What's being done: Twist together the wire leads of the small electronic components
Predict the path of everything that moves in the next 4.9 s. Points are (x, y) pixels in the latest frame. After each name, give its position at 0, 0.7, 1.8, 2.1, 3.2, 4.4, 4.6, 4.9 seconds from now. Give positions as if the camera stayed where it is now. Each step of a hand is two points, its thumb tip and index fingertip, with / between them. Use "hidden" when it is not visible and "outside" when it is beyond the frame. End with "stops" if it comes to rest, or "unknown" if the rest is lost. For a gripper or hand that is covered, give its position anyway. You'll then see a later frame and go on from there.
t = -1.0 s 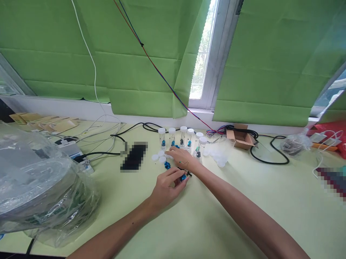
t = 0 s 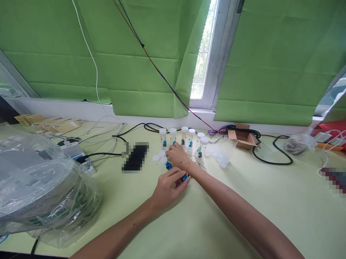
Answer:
left hand: (187, 179)/(190, 176) (186, 178)/(188, 175) (187, 170)/(187, 173) (186, 167)/(188, 173) (184, 167)/(185, 179) (185, 167)/(186, 177) (186, 168)/(186, 179) (186, 167)/(184, 181)
right hand: (170, 157)/(168, 157) (169, 156)/(168, 156) (188, 165)/(188, 171) (187, 166)/(187, 171) (185, 169)/(184, 173) (186, 166)/(190, 178) stops

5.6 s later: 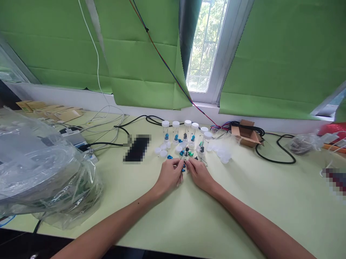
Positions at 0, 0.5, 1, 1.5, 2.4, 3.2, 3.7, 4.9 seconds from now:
blue electronic component with wire leads: (184, 168) (182, 167) (181, 168) (182, 169) (187, 175) (186, 173) (177, 164) (178, 165)
left hand: (187, 160)/(185, 171) (183, 158)/(182, 170) (184, 158)/(183, 169) (185, 159)/(184, 169) (191, 165)/(190, 174) (189, 162)/(189, 172) (181, 154)/(180, 164) (181, 155)/(181, 164)
right hand: (187, 161)/(190, 171) (192, 163)/(200, 172) (185, 181)/(189, 185) (190, 179)/(189, 184) (189, 165)/(195, 173) (192, 162)/(197, 171) (198, 164)/(194, 162) (198, 165)/(198, 167)

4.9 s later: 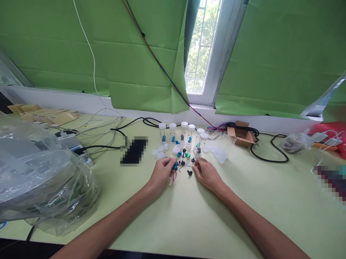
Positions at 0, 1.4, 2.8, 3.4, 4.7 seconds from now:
blue electronic component with wire leads: (176, 166) (176, 167) (176, 166) (177, 167) (183, 175)
left hand: (178, 157)/(179, 166) (179, 157)/(178, 167) (179, 158)/(179, 167) (180, 157)/(180, 168) (187, 174)/(187, 180)
right hand: (195, 166)/(196, 168) (194, 168)/(194, 168) (196, 162)/(193, 161) (198, 161)/(191, 161) (192, 163)/(191, 170)

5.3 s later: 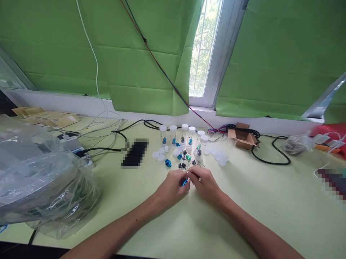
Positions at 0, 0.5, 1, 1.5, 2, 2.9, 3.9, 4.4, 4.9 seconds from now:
blue electronic component with wire leads: (184, 182) (184, 182) (183, 183) (184, 179) (185, 175) (185, 174) (184, 174) stops
left hand: (187, 181)/(187, 187) (186, 182)/(185, 188) (185, 182)/(186, 187) (186, 179)/(188, 184) (191, 175)/(190, 180) (193, 174)/(191, 179) (191, 173)/(189, 179) (190, 173)/(188, 178) (190, 172)/(188, 175)

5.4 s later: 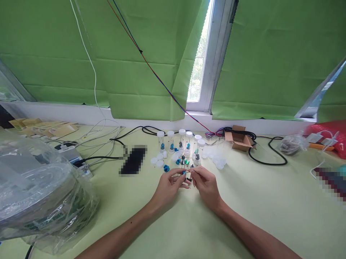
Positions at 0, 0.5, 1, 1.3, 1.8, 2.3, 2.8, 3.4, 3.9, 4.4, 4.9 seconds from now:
right hand: (193, 171)/(187, 173) (193, 172)/(187, 173) (191, 171)/(187, 175) (192, 170)/(188, 175) (191, 170)/(188, 176) (191, 171)/(188, 178) (191, 171)/(189, 180) (194, 167)/(190, 174) (194, 166)/(193, 179) (193, 169)/(191, 167) (191, 171)/(189, 172)

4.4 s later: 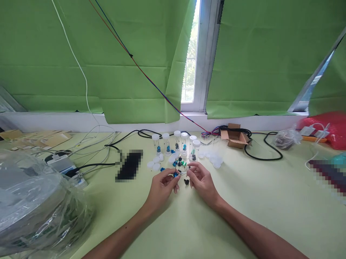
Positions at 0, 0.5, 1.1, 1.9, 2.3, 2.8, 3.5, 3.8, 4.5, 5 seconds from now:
right hand: (189, 170)/(187, 169) (187, 172)/(186, 174) (187, 172)/(187, 177) (187, 172)/(185, 173) (187, 173)/(184, 171) (189, 170)/(187, 177) (190, 169)/(188, 169) (189, 171)/(186, 167) (188, 170)/(188, 175) (187, 171)/(188, 178)

